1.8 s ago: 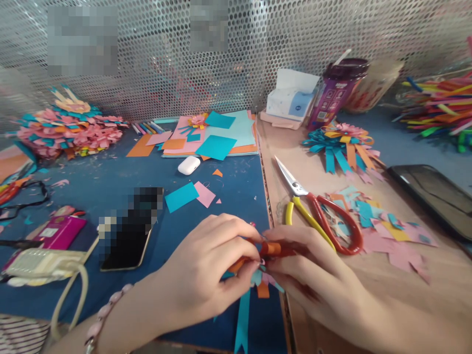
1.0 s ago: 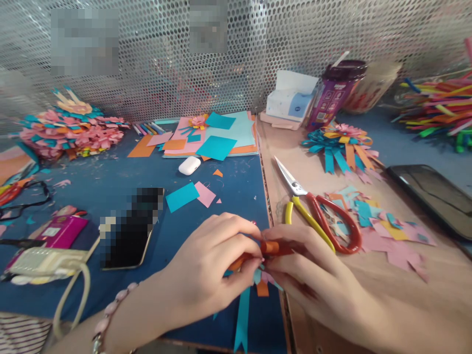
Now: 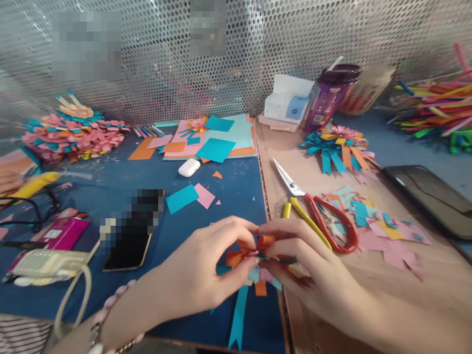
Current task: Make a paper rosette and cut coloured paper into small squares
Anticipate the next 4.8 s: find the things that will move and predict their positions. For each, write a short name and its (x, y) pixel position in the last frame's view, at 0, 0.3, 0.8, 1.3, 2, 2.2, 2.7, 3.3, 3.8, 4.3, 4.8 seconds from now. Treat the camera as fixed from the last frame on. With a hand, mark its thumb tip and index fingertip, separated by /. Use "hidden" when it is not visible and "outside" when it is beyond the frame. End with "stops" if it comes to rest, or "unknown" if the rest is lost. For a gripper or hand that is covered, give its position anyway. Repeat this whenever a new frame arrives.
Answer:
left hand: (250, 259)/(256, 255) (252, 251)/(257, 253) (254, 248)/(259, 248) (252, 238)/(253, 237) (249, 237)/(252, 240) (249, 236)/(250, 240) (249, 236)/(252, 239) (249, 235)/(250, 240) (250, 236)/(252, 237) (250, 254)/(250, 221) (252, 258)/(251, 222)
right hand: (273, 258)/(267, 258) (269, 257)/(263, 246) (264, 254)/(261, 236) (258, 250)/(259, 215) (253, 249)/(252, 204) (252, 248)/(251, 203) (252, 249)/(251, 204) (251, 249)/(249, 207) (251, 249)/(248, 211) (254, 254)/(252, 212) (254, 250)/(254, 204)

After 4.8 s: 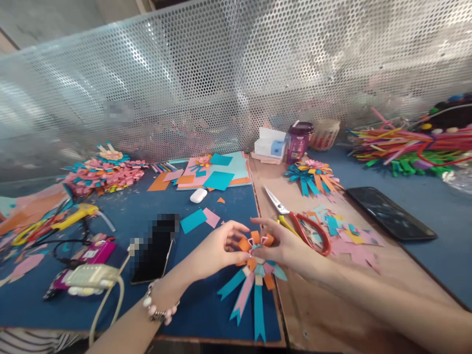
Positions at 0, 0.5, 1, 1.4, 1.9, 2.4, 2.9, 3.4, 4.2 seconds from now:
multicoloured paper rosette with tails: (257, 258) (256, 256) (252, 245) (251, 245) (249, 239) (257, 254) (242, 251) (240, 254) (243, 251)
small pink paper petal: hidden hidden (220, 243) (219, 245) (221, 244) (228, 238) (227, 241) (232, 249) (238, 253)
left hand: (251, 258)/(249, 233) (251, 256)/(250, 236) (227, 224)/(228, 224) (221, 239)/(218, 237) (224, 239)/(218, 240) (228, 233)/(228, 235) (225, 238)/(225, 239) (231, 244)/(234, 245) (234, 255)/(238, 255)
right hand: (252, 251)/(250, 221) (253, 252)/(253, 218) (260, 238)/(258, 213) (259, 240)/(257, 217) (258, 236)/(257, 216) (265, 236)/(252, 219) (245, 252)/(241, 245) (246, 256)/(243, 257) (245, 253)/(246, 260)

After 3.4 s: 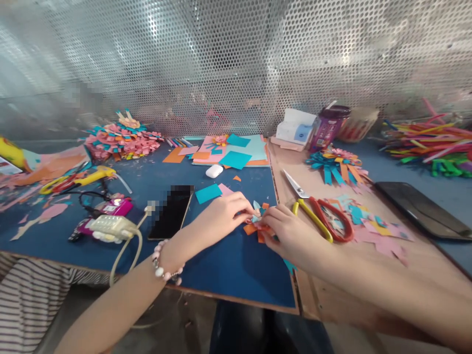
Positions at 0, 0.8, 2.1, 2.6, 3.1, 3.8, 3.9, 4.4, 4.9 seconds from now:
left hand: (251, 214)/(254, 216) (253, 225)/(256, 226) (254, 227)/(256, 226) (254, 226)/(255, 228) (253, 225)/(252, 227) (248, 232)/(250, 234) stops

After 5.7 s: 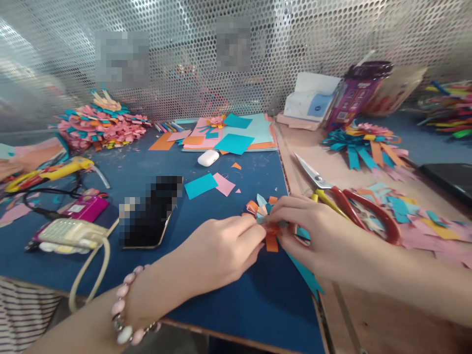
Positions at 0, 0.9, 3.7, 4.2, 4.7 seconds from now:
multicoloured paper rosette with tails: (268, 225) (269, 225) (272, 210) stops
yellow hot glue gun: (72, 168) (72, 168) (138, 60) hidden (235, 82)
left hand: (259, 243)/(265, 235) (260, 241)/(266, 237) outside outside unknown
right hand: (283, 229)/(274, 238) (282, 230)/(268, 233) (174, 146)/(175, 148) unknown

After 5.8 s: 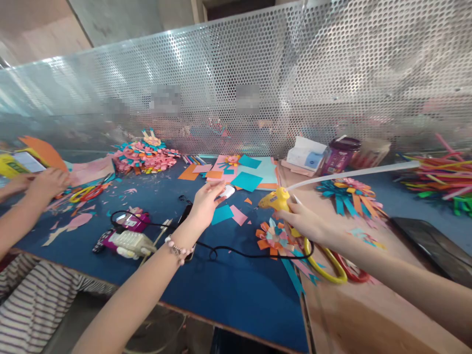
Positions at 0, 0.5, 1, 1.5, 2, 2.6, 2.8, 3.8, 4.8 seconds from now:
small pink paper petal: (228, 184) (233, 189) (235, 188) (244, 198) (251, 207) (255, 214) (257, 214) stops
yellow hot glue gun: (276, 201) (277, 202) (280, 189) (298, 198) (310, 206) (319, 221) (315, 234) (314, 240) (313, 240)
left hand: (225, 183)/(224, 183) (231, 188)/(231, 188) (232, 189)/(232, 187) (240, 199)/(241, 199) (245, 210)/(246, 210) (246, 222)/(253, 220) stops
right hand: (275, 214)/(282, 218) (279, 218)/(290, 219) (282, 203)/(292, 205) (293, 213)/(301, 218) (304, 216)/(309, 226) (305, 228)/(311, 245) (302, 239)/(305, 256) (298, 245)/(312, 269) (299, 243)/(309, 266)

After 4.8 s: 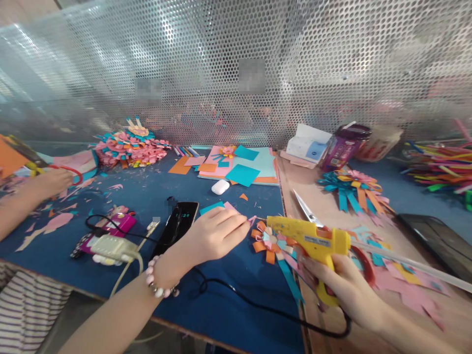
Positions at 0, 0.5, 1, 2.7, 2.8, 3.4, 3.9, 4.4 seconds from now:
small pink paper petal: (252, 220) (254, 223) (254, 220) (173, 168) (171, 166) (248, 218) (261, 243) (262, 245)
yellow hot glue gun: (313, 240) (314, 239) (313, 240) hidden hidden (137, 182) stops
left hand: (238, 229)/(249, 226) (240, 233)/(251, 230) (240, 230)/(250, 226) (174, 176)/(174, 166) (173, 175)/(172, 166) (232, 228)/(244, 224) (252, 252)/(261, 250) (255, 262)/(261, 264)

